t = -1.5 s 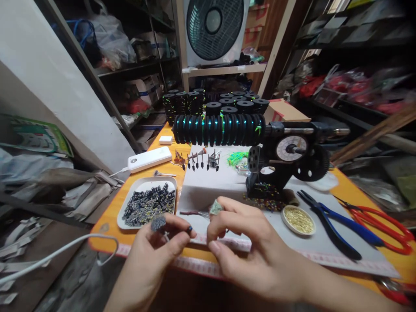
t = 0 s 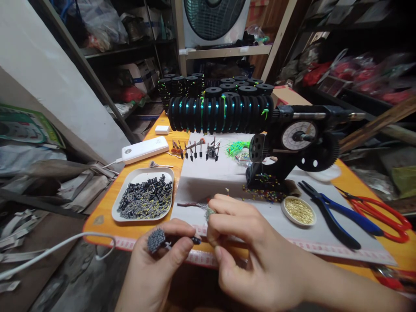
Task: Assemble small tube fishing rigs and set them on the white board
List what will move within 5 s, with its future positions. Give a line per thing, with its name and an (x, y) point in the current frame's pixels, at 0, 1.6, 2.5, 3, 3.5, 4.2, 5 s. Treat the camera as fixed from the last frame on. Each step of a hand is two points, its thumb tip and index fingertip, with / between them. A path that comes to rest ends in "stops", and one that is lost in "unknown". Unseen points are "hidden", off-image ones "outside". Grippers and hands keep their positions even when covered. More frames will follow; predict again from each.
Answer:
bundle of grey rubber stoppers: (156, 240) (143, 253) hidden hidden (157, 225) (186, 220) (174, 231)
left hand: (191, 234)/(189, 235) (182, 229)/(177, 253) unknown
right hand: (227, 253)/(238, 256) (214, 230)/(207, 238) (210, 218)/(203, 217) (218, 208)/(197, 196) (209, 231)/(196, 240) (206, 218)/(200, 226) (201, 222)/(197, 233)

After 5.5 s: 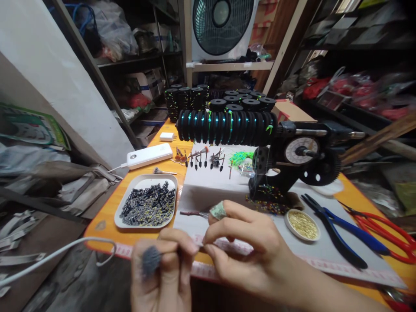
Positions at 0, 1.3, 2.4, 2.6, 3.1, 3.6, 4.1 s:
bundle of grey rubber stoppers: (150, 261) hidden (173, 262) (187, 225) (175, 238) (195, 257) (170, 246)
bundle of orange stoppers on wires: (194, 214) (194, 214) (194, 214) (194, 214) (199, 220) (210, 232) (185, 224)
right hand: (212, 243)/(208, 250) (248, 168)/(248, 173) (221, 264)/(212, 264) (237, 228)/(224, 234) (225, 226)/(221, 234) (221, 231)/(215, 238) (225, 226)/(217, 231)

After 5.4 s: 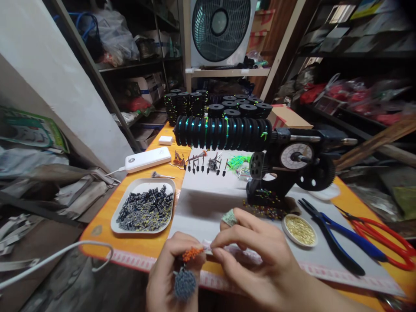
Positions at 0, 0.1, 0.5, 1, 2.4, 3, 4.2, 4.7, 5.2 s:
bundle of grey rubber stoppers: (185, 284) (158, 284) (187, 239) (203, 228) (196, 232) (97, 239) (148, 209) (185, 216) (185, 216)
bundle of orange stoppers on wires: (191, 254) (168, 249) (193, 225) (192, 217) stops
left hand: (196, 244)/(199, 260) (172, 238)/(175, 256) (194, 238)/(198, 230) (209, 232)/(215, 231) (203, 234)/(201, 247) (120, 224)/(119, 231) (169, 214)/(166, 218) (212, 228)/(204, 227) (210, 229)/(204, 232)
right hand: (221, 245)/(214, 254) (225, 238)/(222, 249) (226, 231)/(227, 243) (221, 228)/(216, 236) (219, 238)/(209, 237) (228, 232)/(220, 241) (221, 241)/(221, 252) (225, 241)/(231, 247) (224, 239)/(230, 245)

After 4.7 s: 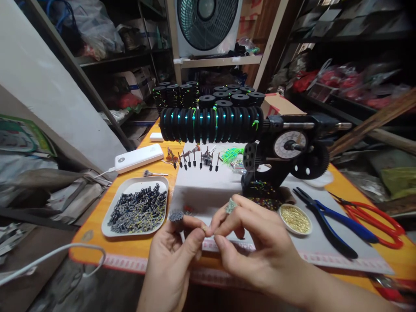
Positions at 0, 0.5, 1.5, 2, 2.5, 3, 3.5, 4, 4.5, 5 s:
bundle of grey rubber stoppers: (176, 216) (175, 215) (165, 244) (158, 234) (152, 225) (192, 227) (154, 235) (156, 244) (172, 242) (152, 210)
left hand: (204, 227)/(197, 225) (202, 227)/(197, 231) (194, 241)/(187, 251) unknown
right hand: (218, 238)/(224, 245) (217, 236)/(223, 243) (212, 253)/(204, 258) (232, 159)/(218, 162) (207, 245)/(202, 258) (205, 225)/(201, 232) (206, 233)/(198, 240) (206, 237)/(194, 248) (200, 237)/(195, 246) (219, 222)/(223, 233)

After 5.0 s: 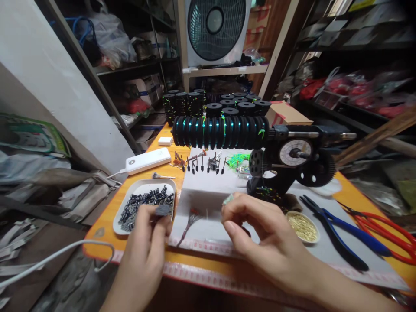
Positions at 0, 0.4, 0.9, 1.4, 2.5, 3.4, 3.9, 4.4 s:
bundle of grey rubber stoppers: (162, 211) (188, 219) (188, 239) (167, 232) (168, 228) (194, 225) (195, 230) (180, 240)
bundle of orange stoppers on wires: (190, 223) (199, 214) (211, 223) (181, 227) (179, 219) (188, 211) stops
left hand: (168, 215)/(168, 222) (187, 219)/(191, 224) (212, 228)/(204, 237) (193, 227)/(189, 229) (183, 219)/(182, 222) (200, 229)/(207, 229) (207, 230)/(209, 236) (187, 233)/(189, 254)
right hand: (226, 224)/(231, 234) (222, 221)/(221, 230) (217, 225)/(210, 229) (219, 226)/(213, 231) (221, 222)/(217, 230) (217, 226)/(210, 230) (220, 229)/(215, 236) (214, 233)/(210, 242)

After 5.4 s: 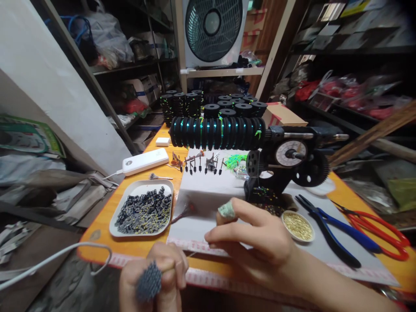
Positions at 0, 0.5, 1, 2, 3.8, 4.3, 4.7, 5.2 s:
bundle of grey rubber stoppers: (149, 283) hidden hidden (175, 231) (131, 196) (140, 196) (149, 197) (163, 197)
right hand: (221, 232)/(208, 241) (204, 286)/(190, 271) (220, 239)/(214, 250) (217, 227)/(210, 237) (214, 278)/(207, 284) unknown

